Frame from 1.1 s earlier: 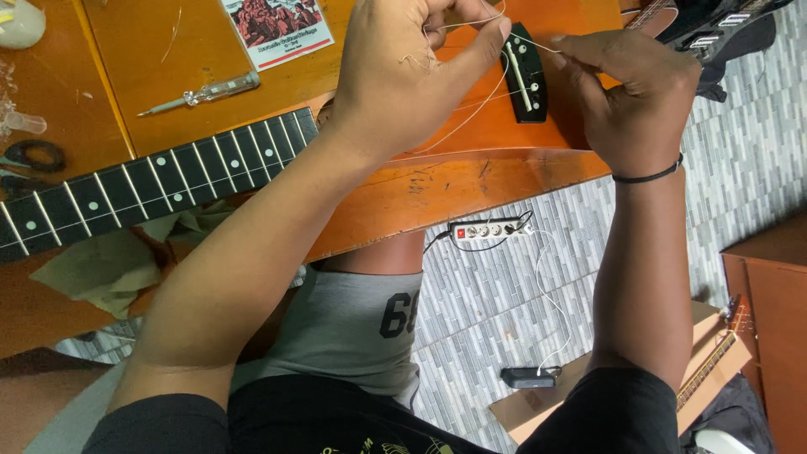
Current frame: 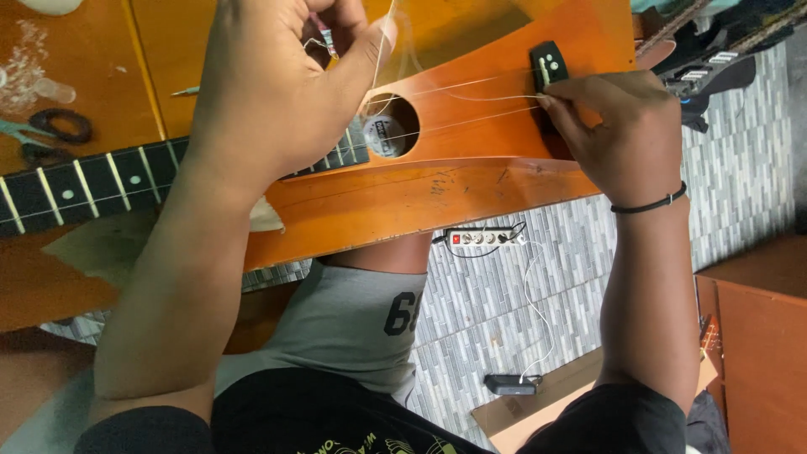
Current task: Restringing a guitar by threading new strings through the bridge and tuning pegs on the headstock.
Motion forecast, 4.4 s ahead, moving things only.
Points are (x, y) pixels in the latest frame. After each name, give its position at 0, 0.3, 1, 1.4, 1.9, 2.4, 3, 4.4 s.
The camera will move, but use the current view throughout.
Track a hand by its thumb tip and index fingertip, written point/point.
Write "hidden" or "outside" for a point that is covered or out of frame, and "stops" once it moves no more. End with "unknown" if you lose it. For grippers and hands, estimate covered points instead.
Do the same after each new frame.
thin pale guitar string: (444, 93) (441, 125) (452, 110) (419, 106) (314, 116) hidden hidden hidden
left hand: (380, 27)/(347, 60) (384, 68)/(349, 102) (390, 129)/(401, 98) (271, 106)/(265, 149) (265, 118)/(267, 106) (262, 103)/(273, 118) (257, 102)/(273, 96) (240, 92)/(231, 121)
right hand: (549, 94)/(556, 93) (541, 92)/(548, 91) (564, 90)/(571, 95) (528, 101)/(527, 94) (226, 28)/outside outside outside outside

